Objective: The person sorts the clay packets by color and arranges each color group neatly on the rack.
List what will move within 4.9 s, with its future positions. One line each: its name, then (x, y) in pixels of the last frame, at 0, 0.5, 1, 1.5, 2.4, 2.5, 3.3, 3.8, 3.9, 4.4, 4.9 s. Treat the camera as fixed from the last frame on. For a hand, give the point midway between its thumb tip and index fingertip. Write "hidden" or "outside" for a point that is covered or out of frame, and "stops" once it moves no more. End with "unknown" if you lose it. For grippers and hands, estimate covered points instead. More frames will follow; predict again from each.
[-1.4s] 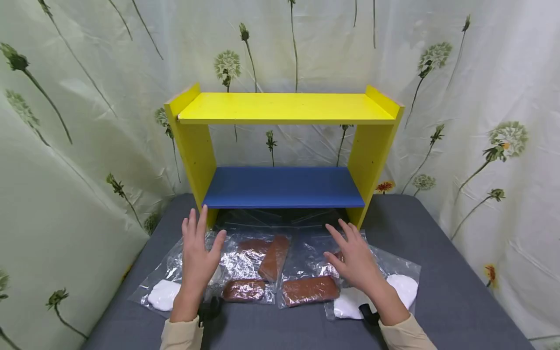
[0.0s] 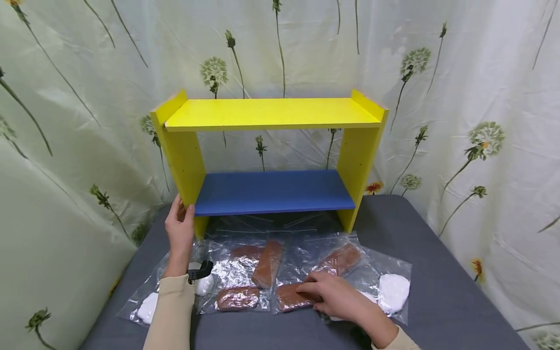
brown clay slab in clear bag: (297, 296) (296, 289) (299, 280) (295, 265) (295, 232) (295, 226) (297, 192) (299, 163) (300, 157) (310, 123) (326, 91)
right hand: (302, 301) (298, 294) (300, 281) (301, 277) (304, 241) (304, 236) (307, 201) (310, 172) (312, 165) (321, 132) (334, 96)

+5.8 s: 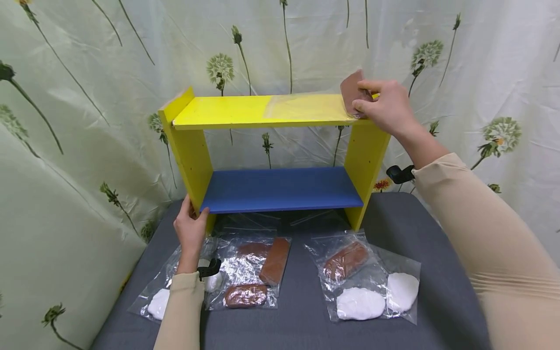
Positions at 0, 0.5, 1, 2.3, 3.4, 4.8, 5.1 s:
brown clay slab in clear bag: (354, 94) (351, 104) (351, 103) (355, 106) stops
right hand: (352, 93) (351, 97) (344, 112) (351, 118) (357, 169) (342, 262) (341, 266)

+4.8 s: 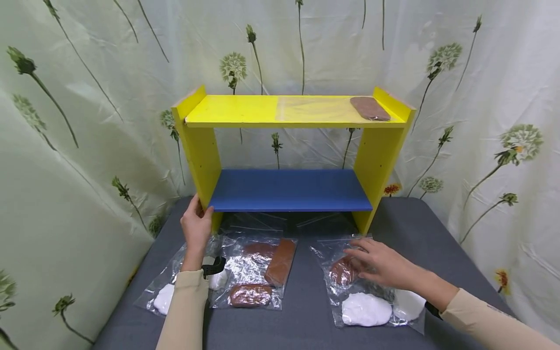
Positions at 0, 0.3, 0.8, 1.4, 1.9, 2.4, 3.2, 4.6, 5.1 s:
rounded brown clay in clear bag: (347, 267) (347, 268) (348, 268) (346, 263) (343, 261) (343, 260) (340, 234) (328, 195) (330, 179)
right hand: (349, 267) (349, 270) (348, 271) (345, 264) (342, 262) (344, 260) (346, 239) (331, 199) (331, 182)

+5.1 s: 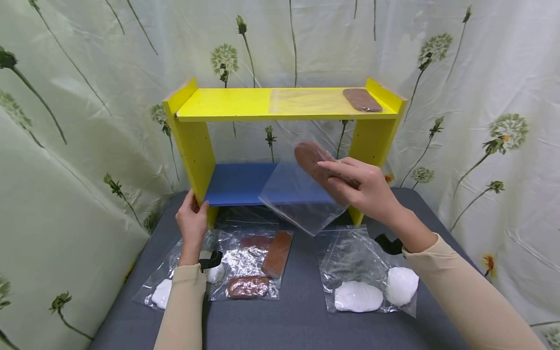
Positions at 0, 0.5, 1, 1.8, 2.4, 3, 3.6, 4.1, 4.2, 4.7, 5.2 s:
rounded brown clay in clear bag: (322, 172) (319, 142) (318, 107) (321, 62) (326, 86) (324, 98) stops
right hand: (324, 175) (324, 146) (321, 109) (319, 60) (320, 77) (323, 85) (322, 99) (322, 104) (321, 103) (334, 91) (344, 113)

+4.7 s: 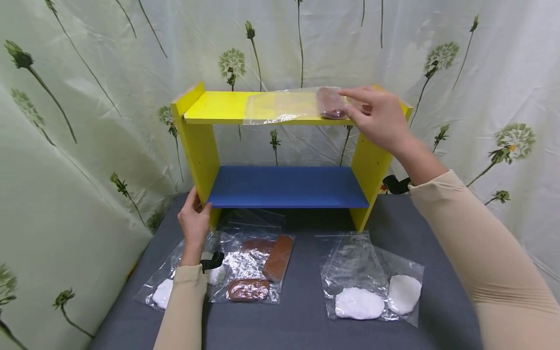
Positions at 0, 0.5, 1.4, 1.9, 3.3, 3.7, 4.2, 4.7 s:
rectangular brown clay in clear bag: (278, 258) (278, 258) (278, 258) (278, 258) (280, 262) (285, 261) (289, 258) (281, 238)
right hand: (339, 98) (349, 120) (300, 203) (283, 227) (280, 255) (288, 256) (292, 249) (289, 231)

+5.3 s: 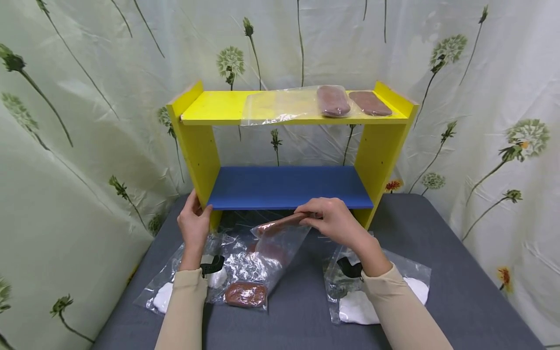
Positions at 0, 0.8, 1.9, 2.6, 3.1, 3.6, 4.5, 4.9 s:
rectangular brown clay in clear bag: (283, 224) (284, 184) (289, 93) (291, 69) (290, 94) (290, 100) stops
right hand: (295, 221) (295, 190) (296, 115) (287, 85) (287, 110) (284, 113) (328, 102) (369, 132)

